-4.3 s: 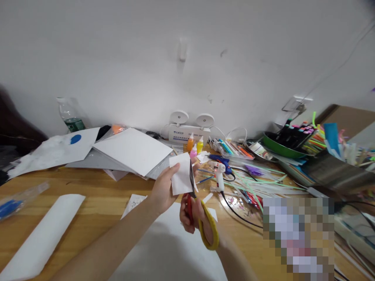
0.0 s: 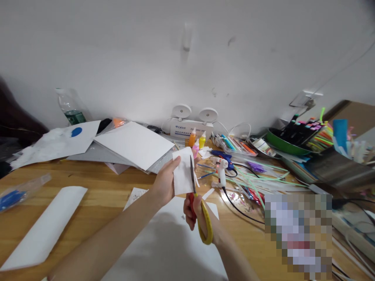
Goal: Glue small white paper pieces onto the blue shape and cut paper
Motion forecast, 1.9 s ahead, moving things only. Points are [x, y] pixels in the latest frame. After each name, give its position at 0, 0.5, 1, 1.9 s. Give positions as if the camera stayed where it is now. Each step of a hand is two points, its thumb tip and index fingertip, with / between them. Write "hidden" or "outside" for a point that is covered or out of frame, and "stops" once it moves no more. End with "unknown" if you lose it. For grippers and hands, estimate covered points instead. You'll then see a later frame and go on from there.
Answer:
right hand: [196, 195]/[186, 207] [196, 197]/[189, 211] [195, 197]/[188, 209] [197, 198]/[188, 216]

